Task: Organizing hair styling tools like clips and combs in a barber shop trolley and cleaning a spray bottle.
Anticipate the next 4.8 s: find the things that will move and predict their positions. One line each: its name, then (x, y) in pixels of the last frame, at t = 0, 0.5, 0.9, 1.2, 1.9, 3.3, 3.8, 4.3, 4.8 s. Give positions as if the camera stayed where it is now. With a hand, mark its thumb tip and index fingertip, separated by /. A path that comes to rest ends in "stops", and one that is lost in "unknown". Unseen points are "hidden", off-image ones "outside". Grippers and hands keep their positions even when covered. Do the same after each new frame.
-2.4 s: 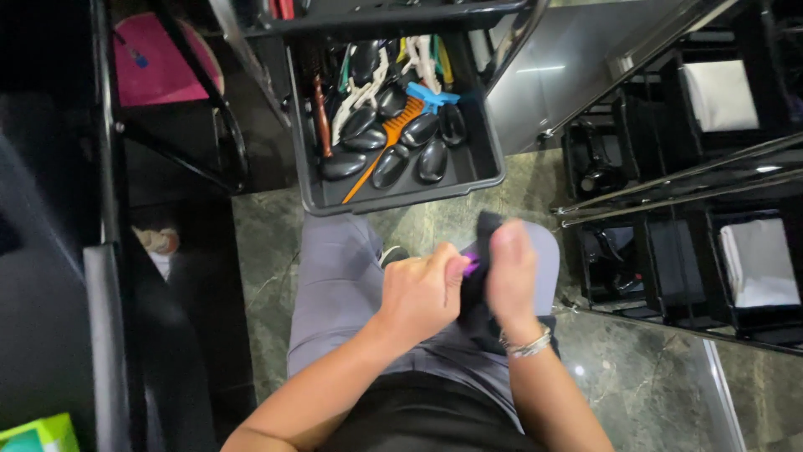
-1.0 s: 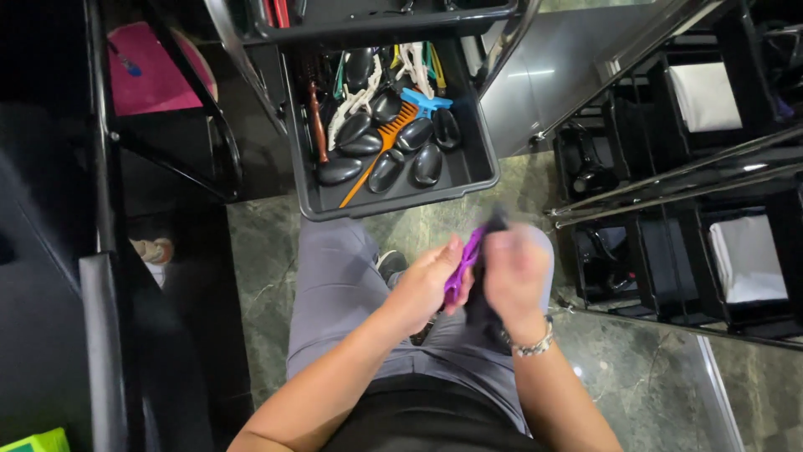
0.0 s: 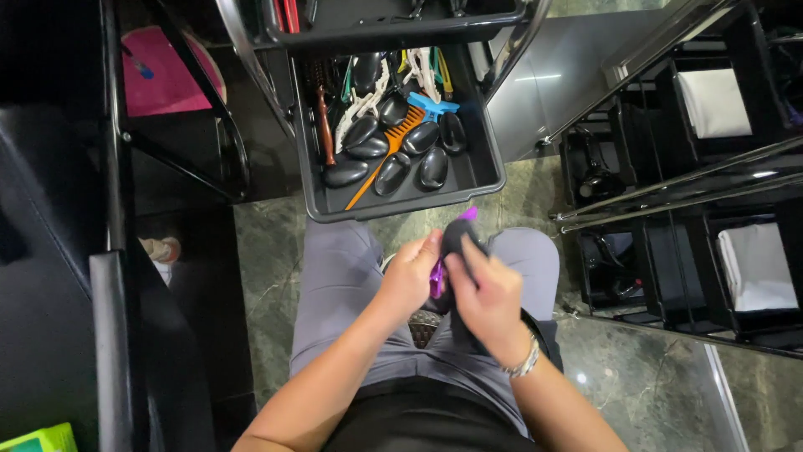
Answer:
purple hair clip: (442, 265) (461, 265) (452, 275) (449, 262) (468, 239) (438, 233) (430, 235) (412, 220) (419, 232)
black cleaning cloth: (460, 266) (480, 271) (472, 282) (477, 272) (453, 280) (464, 297) (477, 302) (492, 293) (455, 290)
left hand: (438, 230)/(450, 273) (453, 243)/(461, 289) (452, 245)/(454, 288) (443, 238)/(453, 271) (424, 236)/(439, 280) (449, 235)/(468, 228) (448, 239)/(447, 234) (428, 218)/(428, 229) (442, 230)/(440, 241)
right hand: (455, 258)/(460, 237) (491, 226)/(480, 217) (474, 249)/(478, 224) (479, 242)/(475, 224) (444, 279)/(444, 264) (473, 263)/(466, 277) (489, 251)/(482, 268) (508, 249)/(497, 263) (444, 268)/(457, 251)

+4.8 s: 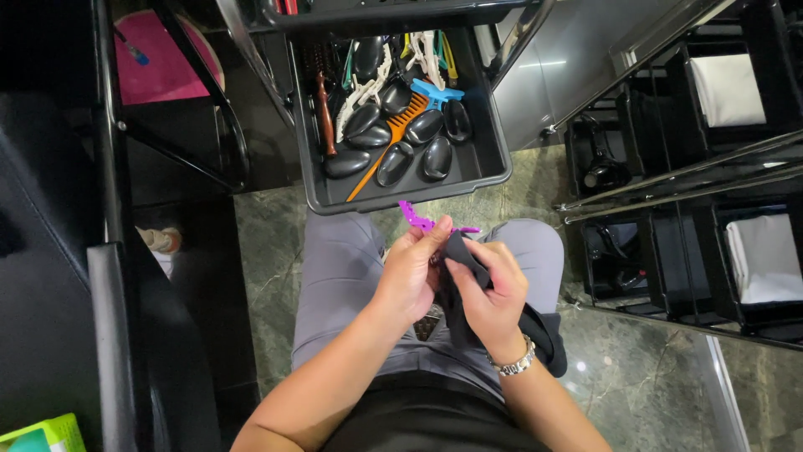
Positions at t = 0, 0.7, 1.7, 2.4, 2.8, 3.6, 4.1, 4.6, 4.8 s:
purple hair clip: (423, 223) (430, 234) (429, 239) (425, 236) (406, 228) (412, 241) (420, 251) (415, 231) (430, 231)
black cleaning cloth: (459, 282) (479, 283) (483, 262) (492, 285) (504, 304) (495, 312) (490, 312) (464, 278) (490, 253)
left hand: (447, 222)/(444, 232) (444, 222)/(443, 234) (473, 236)/(458, 241) (472, 234)/(456, 237) (443, 226)/(431, 231) (431, 249)/(423, 251) (430, 262)/(433, 255) (456, 248)/(440, 243) (466, 243)/(452, 238)
right hand: (449, 260)/(461, 243) (495, 246)/(495, 244) (485, 234)/(506, 237) (507, 257)/(508, 258) (550, 261)/(485, 264) (490, 314)/(478, 316) (459, 315)/(475, 312) (460, 285)/(457, 258) (469, 285)/(461, 264)

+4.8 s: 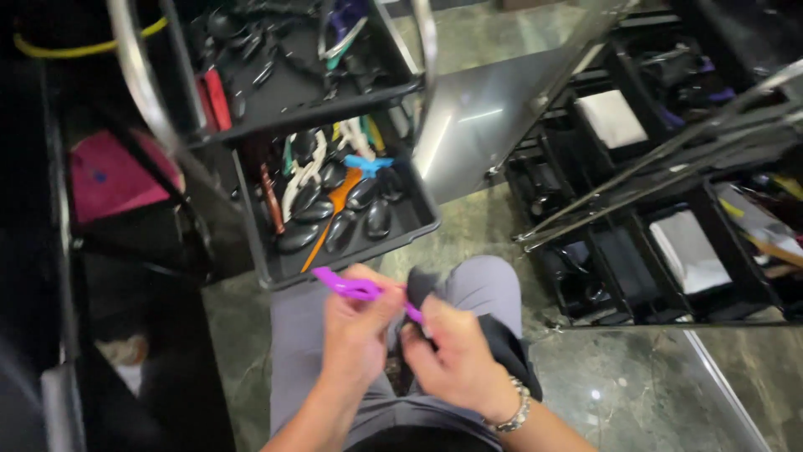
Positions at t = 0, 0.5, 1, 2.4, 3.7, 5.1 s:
purple hair clip: (361, 290) (370, 284) (373, 278) (325, 194) (318, 191) (318, 191)
black cleaning cloth: (423, 299) (416, 310) (425, 327) (383, 281) (408, 280) (410, 336)
black hair clip: hidden hidden hidden hidden (361, 222) (394, 295)
left hand: (398, 294)/(387, 292) (397, 281)/(390, 288) (415, 277)/(404, 281) (327, 198)/(320, 191) (348, 253)/(350, 209) (388, 308)/(399, 276)
right hand: (410, 332)/(399, 313) (411, 330)/(394, 295) (419, 321)/(407, 266) (360, 242)/(372, 264) (407, 238)/(402, 237) (406, 322)/(406, 316)

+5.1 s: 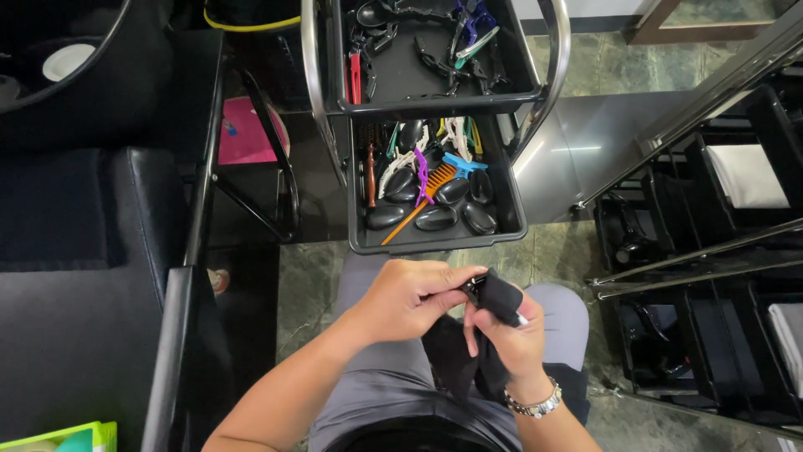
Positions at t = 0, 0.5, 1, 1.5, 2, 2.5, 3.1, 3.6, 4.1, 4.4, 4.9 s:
black cleaning cloth: (479, 329) (487, 317) (491, 312) (483, 311) (475, 318) (484, 325) (468, 288) (462, 300) (447, 302) (462, 278) (458, 283)
black hair clip: (474, 286) (477, 276) (464, 290) (470, 281) (458, 281) (448, 260) (447, 270) (447, 248) (434, 248) (432, 236) (438, 236)
left hand: (465, 296)/(483, 269) (465, 285)/(484, 261) (456, 295)/(456, 297) (458, 289)/(465, 271) (448, 291)/(461, 266) (442, 268)/(461, 253) (444, 246)/(471, 244) (440, 227)/(466, 227) (425, 216)/(445, 204) (425, 219)/(454, 211) (423, 220)/(458, 215)
right hand: (480, 314)/(478, 310) (485, 293)/(484, 299) (484, 302)/(494, 293) (470, 293)/(481, 299) (465, 297)/(476, 299) (491, 290)/(480, 285) (468, 297)/(463, 292) (459, 315)/(461, 322) (444, 323)/(455, 326) (441, 299)/(440, 290) (444, 289)/(449, 269)

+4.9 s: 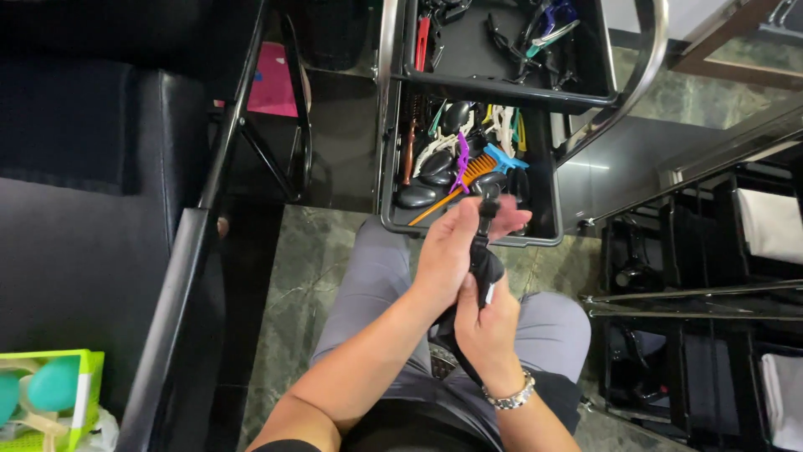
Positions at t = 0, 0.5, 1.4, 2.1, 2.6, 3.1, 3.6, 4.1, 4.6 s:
black cleaning cloth: (484, 276) (475, 271) (486, 280) (526, 312) (510, 308) (468, 282) (504, 302) (505, 298) (496, 306)
black hair clip: (484, 226) (481, 217) (486, 239) (482, 252) (488, 255) (487, 251) (485, 265) (488, 273) (504, 293)
left hand: (475, 207)/(508, 208) (474, 210)/(494, 197) (486, 232)/(484, 218) (449, 220)/(454, 252) (453, 225)/(461, 285) (448, 220)/(458, 271) (444, 225)/(451, 275) (458, 232)/(461, 267) (471, 245)/(473, 274)
right hand: (470, 280)/(478, 261) (458, 291)/(460, 283) (466, 296)/(476, 292) (556, 259)/(553, 273) (512, 259)/(520, 276) (478, 295)/(474, 263) (523, 280)/(499, 306) (501, 296)/(512, 318) (481, 312)/(489, 315)

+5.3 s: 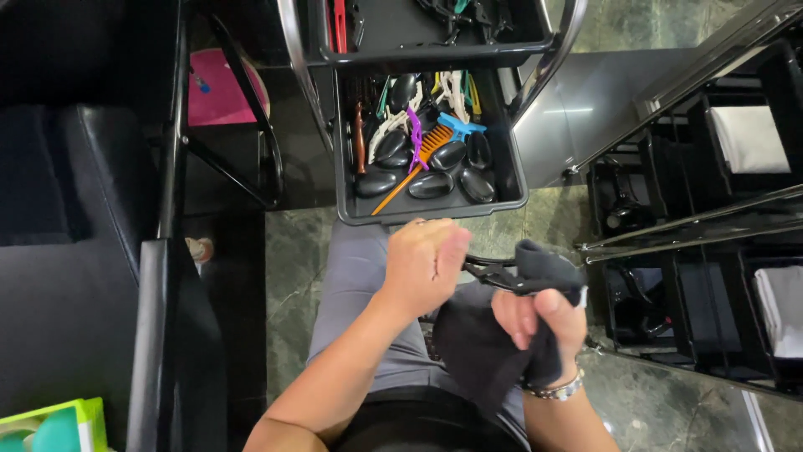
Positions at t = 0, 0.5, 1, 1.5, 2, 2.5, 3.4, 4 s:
black cleaning cloth: (492, 326) (509, 284) (488, 270) (496, 280) (486, 260) (464, 267) (471, 275) (457, 267)
black hair clip: (492, 271) (489, 248) (488, 251) (486, 254) (457, 265) (443, 272) (465, 242) (478, 222)
left hand: (457, 231)/(441, 264) (459, 228)/(456, 278) (477, 256)/(455, 279) (464, 248)/(471, 279) (462, 230)/(476, 270) (454, 230)/(460, 269) (456, 239)/(460, 278) (440, 225)/(459, 265)
right hand: (541, 297)/(531, 330) (542, 264)/(549, 263) (505, 259)/(487, 237) (506, 252)/(509, 245) (476, 256)/(475, 271) (469, 270)/(459, 270) (476, 253)/(475, 231) (462, 269)/(456, 260)

